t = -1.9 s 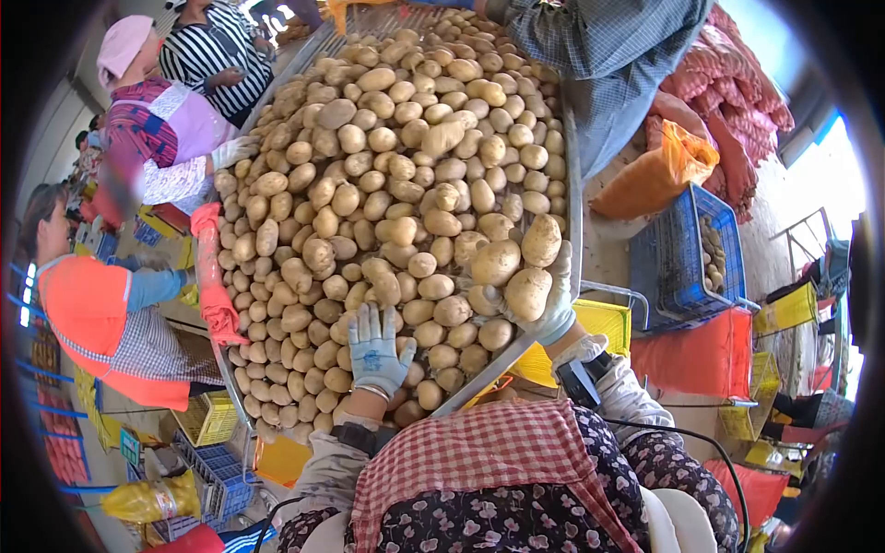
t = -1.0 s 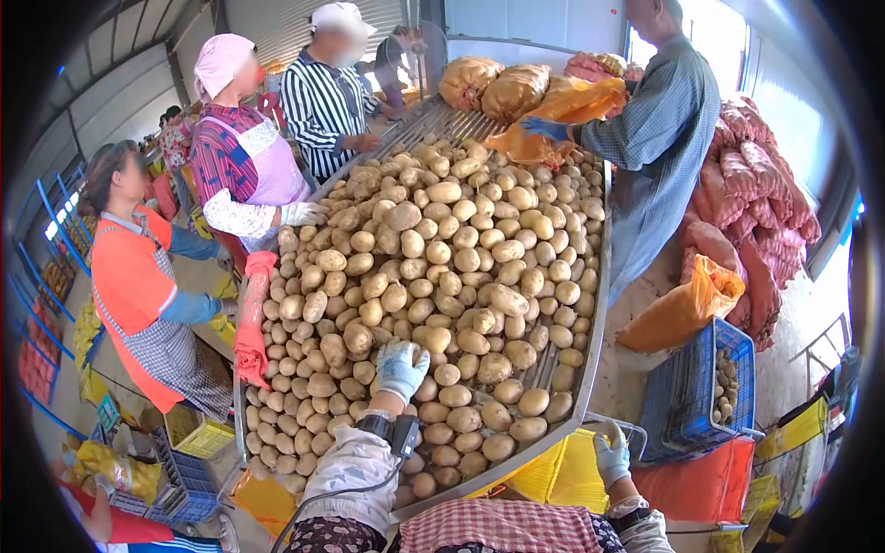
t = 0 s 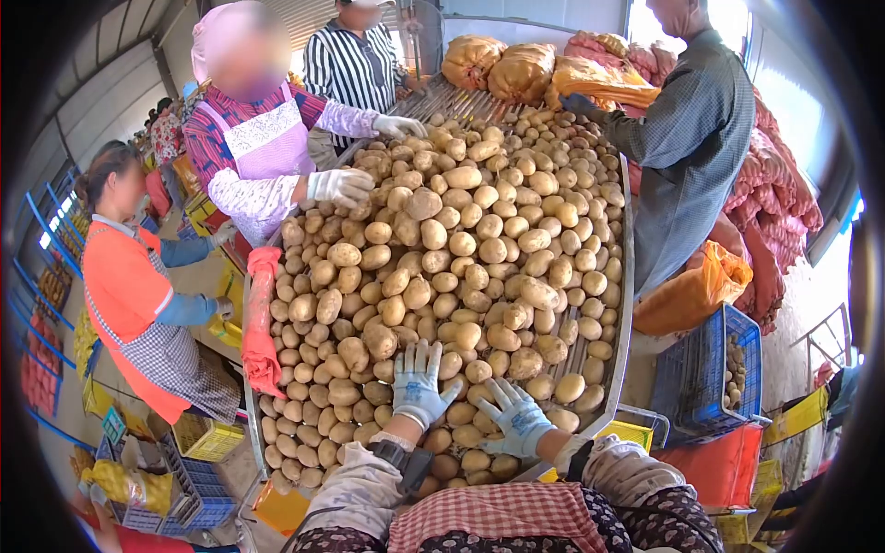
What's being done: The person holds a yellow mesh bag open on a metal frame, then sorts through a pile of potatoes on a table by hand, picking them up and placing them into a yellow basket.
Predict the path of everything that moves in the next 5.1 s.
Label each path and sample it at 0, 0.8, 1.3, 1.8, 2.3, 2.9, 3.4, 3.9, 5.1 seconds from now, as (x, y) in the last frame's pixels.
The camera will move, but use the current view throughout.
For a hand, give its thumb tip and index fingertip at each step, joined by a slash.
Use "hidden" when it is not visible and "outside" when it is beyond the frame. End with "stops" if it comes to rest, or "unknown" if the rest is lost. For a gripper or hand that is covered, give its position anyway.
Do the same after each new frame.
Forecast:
long rough potato: (538, 293) (538, 293) (538, 293) (538, 293) (538, 293) (557, 305) (554, 333) (531, 375) (568, 383)
oval potato: hidden hidden hidden hidden hidden (435, 232) (424, 228) (516, 318) (563, 344)
left hand: (456, 384)/(437, 344) (438, 430)/(418, 393) (438, 432)/(420, 395) (468, 387)/(461, 349) (448, 416)/(434, 378) (455, 334)/(444, 311) (446, 249)/(439, 219) (508, 328)/(508, 292) (467, 299)/(458, 263)
right hand: (483, 440)/(482, 394) (496, 432)/(501, 394) (540, 421)/(556, 385) (505, 435)/(511, 399) (535, 315)/(551, 277) (570, 290)/(550, 290) (575, 308)/(547, 308) (543, 329)/(514, 335) (577, 362)/(563, 351)

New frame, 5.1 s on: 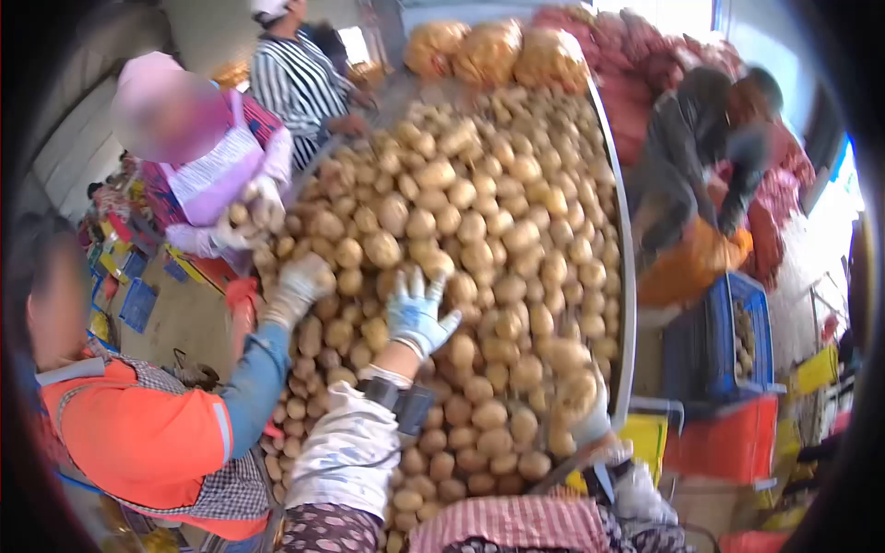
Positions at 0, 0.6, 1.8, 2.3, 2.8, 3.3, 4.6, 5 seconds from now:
long rough potato: (574, 394) (598, 426) hidden hidden hidden hidden hidden hidden
oval potato: (564, 355) (592, 390) hidden hidden hidden hidden hidden hidden
round potato: hidden (559, 362) (577, 374) (548, 352) (607, 434) (647, 456) hidden hidden
brown oval potato: hidden (389, 430) (389, 430) (432, 420) (586, 400) (634, 417) hidden hidden
left hand: (454, 314)/(439, 276) (475, 454)/(460, 414) (479, 475)/(459, 451) (467, 439)/(452, 420) (596, 412)/(581, 374) (644, 420)/(635, 391) (540, 437)/(537, 413) (539, 430)/(532, 415)
right hand: (582, 372)/(565, 360) (621, 380)/(591, 386) (569, 378)/(574, 348) (544, 368)/(553, 330) (601, 389)/(573, 390) (653, 396)/(611, 412) (569, 418)/(579, 377) (550, 446)/(552, 413)

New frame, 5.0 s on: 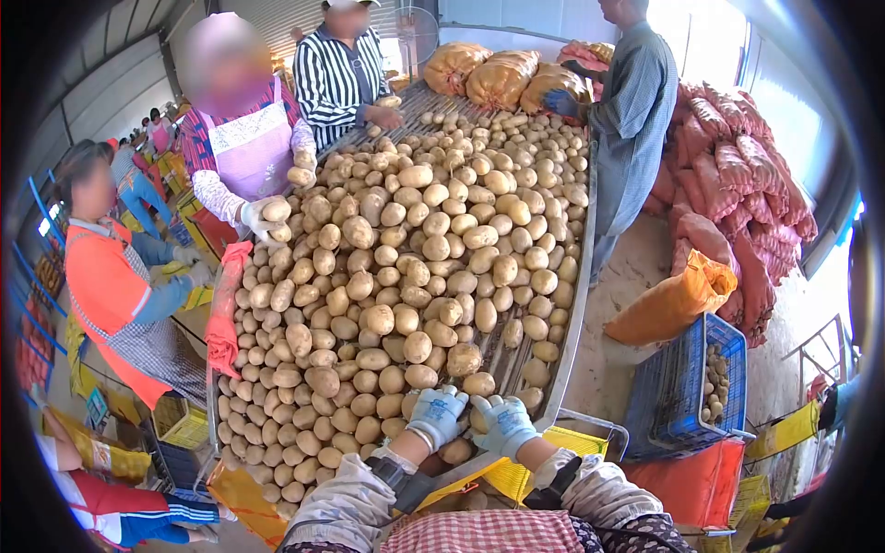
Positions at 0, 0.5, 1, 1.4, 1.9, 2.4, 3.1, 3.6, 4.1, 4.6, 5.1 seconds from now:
smooth round potato: (481, 418) (513, 388) (561, 422) (579, 466) hidden hidden hidden hidden hidden hidden hidden
round potato: hidden hidden hidden hidden hidden (417, 404) (410, 387) (406, 397) (392, 390) (387, 397) (418, 443)
round potato: hidden hidden hidden hidden hidden hidden (351, 284) (403, 349) (389, 347) (388, 357) (425, 402)
long rough potato: hidden hidden hidden hidden (261, 294) (261, 294) (261, 294) (261, 294) (279, 313) (310, 342) (401, 413)
left hand: (465, 415)/(461, 399) (435, 441)/(430, 406) (422, 462)/(411, 427) (399, 442)/(383, 404) (397, 452)/(394, 417) (371, 344)/(359, 310) (356, 313)/(352, 290) (289, 303)/(280, 276) (267, 296)/(253, 272) (278, 325)/(311, 344) (379, 405)/(394, 407)
right hand: (473, 432)/(480, 400) (533, 363)/(490, 369) (553, 421)/(542, 407) (592, 439)/(572, 458) (436, 434)/(446, 420) (417, 420)/(429, 386) (409, 359)/(397, 360) (400, 350)/(402, 370) (395, 349)/(378, 359) (411, 349)/(369, 359) (455, 400)/(415, 395)

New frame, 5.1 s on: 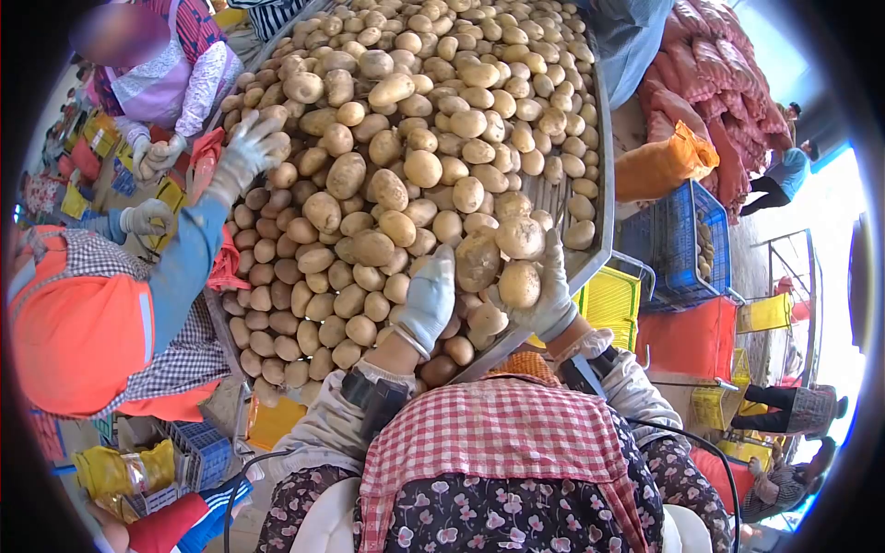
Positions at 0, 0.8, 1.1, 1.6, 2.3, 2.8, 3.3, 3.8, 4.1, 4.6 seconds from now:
round potato: (520, 285) (567, 294) (621, 286) hidden hidden hidden hidden hidden hidden hidden
round potato: (520, 236) (571, 253) (630, 249) hidden hidden hidden hidden hidden hidden hidden
long rough potato: (477, 260) (537, 278) (595, 264) hidden hidden hidden hidden hidden hidden hidden
large dirt-patched potato: (372, 249) (372, 249) (372, 249) (364, 241) (472, 264) (493, 273) (483, 242) (475, 252) (502, 237) (510, 258)
round potato: (423, 169) (423, 169) (423, 169) (423, 169) (423, 169) (423, 169) (423, 169) (423, 169) (425, 167) (501, 215)
left hand: (455, 254)/(462, 257) (525, 263)/(520, 255) (505, 245)/(501, 238) (351, 233)/(372, 234) (492, 283)/(453, 242) (508, 296)/(479, 248) (495, 271)/(463, 222) (428, 238)/(436, 236) (442, 183)/(422, 147) (371, 174)/(341, 149)
right hand: (558, 228)/(502, 233) (598, 247)/(551, 250) (655, 253)/(613, 240) (626, 261)/(614, 252) (483, 253)/(460, 240) (496, 241)/(481, 250) (584, 226)/(553, 217) (501, 231)/(470, 239) (534, 216)/(503, 221) (522, 199)/(481, 208)

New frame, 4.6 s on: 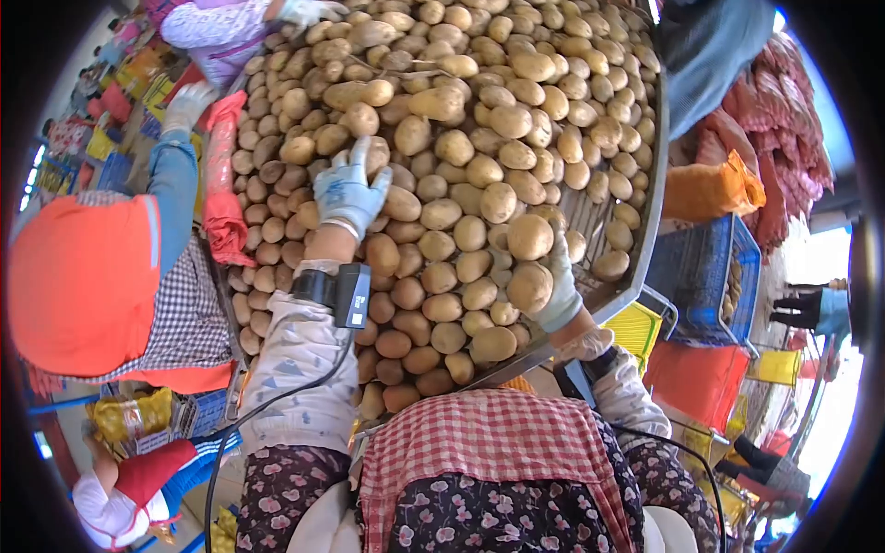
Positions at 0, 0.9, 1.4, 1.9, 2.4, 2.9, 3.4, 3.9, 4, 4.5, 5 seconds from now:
large dirt-patched potato: (530, 288) (575, 313) hidden hidden hidden hidden hidden hidden hidden hidden hidden
round potato: (530, 236) (584, 263) hidden hidden hidden hidden hidden hidden hidden hidden hidden
large oval potato: (371, 156) (532, 267) hidden hidden hidden hidden hidden hidden hidden hidden hidden
large speckled potato: (337, 201) (337, 201) (342, 200) (544, 282) (534, 292) (510, 296) hidden hidden hidden hidden hidden
left hand: (393, 166)/(362, 134) (499, 277)/(502, 273) (364, 207)/(331, 170) (392, 309)/(364, 269) (386, 331)/(360, 296) (380, 366)/(342, 335) (347, 367)/(314, 332) (364, 374)/(343, 333) (363, 376)/(346, 335) (386, 370)/(358, 326) (402, 347)/(371, 302)
right hand: (557, 223)/(510, 225) (595, 301)/(576, 262) (668, 331)/(663, 321) (569, 254)/(522, 259) (568, 290)/(529, 251) (522, 289)/(516, 262) (484, 323)/(481, 297) (453, 376)/(468, 357) (455, 377)/(468, 358) (471, 357)/(470, 333) (484, 319)/(481, 311)

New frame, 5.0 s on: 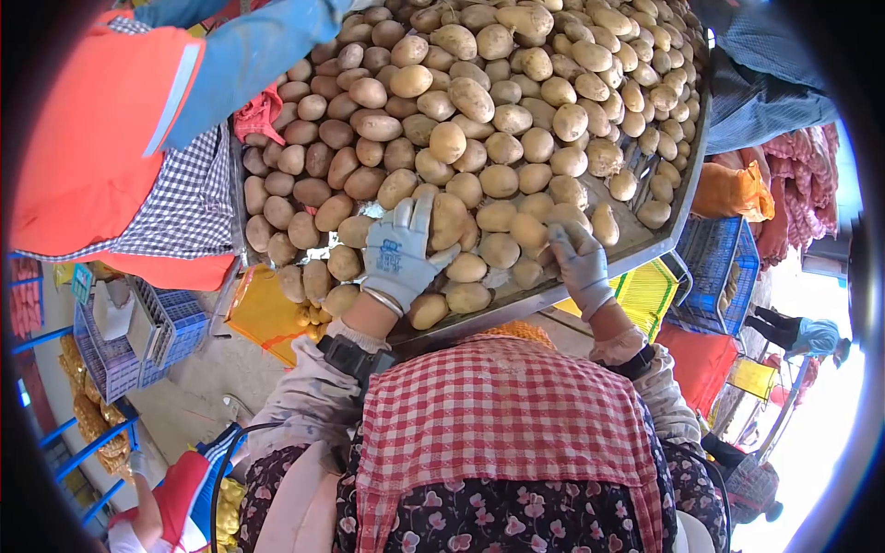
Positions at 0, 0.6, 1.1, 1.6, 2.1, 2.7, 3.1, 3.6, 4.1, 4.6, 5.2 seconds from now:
large knobbly potato: (447, 221) (475, 197) (430, 239) (460, 210) (480, 206) (547, 220) (656, 319) (666, 391) (752, 349) hidden hidden
left hand: (453, 250)/(430, 190) (452, 235)/(449, 193) (416, 263)/(396, 211) (387, 247)/(379, 208) (400, 211)/(387, 171) (446, 238)/(449, 183) (432, 232)/(433, 187) (502, 191)/(490, 148) (504, 194)/(492, 152) (459, 166)/(417, 114) (411, 246)/(397, 209)
right hand: (551, 230)/(543, 225) (516, 227)/(499, 197) (443, 265)/(439, 210) (483, 193)/(440, 200) (515, 185)/(456, 196) (580, 200)/(534, 197) (677, 300)/(656, 306) (680, 372)/(671, 377) (743, 376)/(735, 369) (626, 261)/(645, 228) (516, 158)/(524, 123)

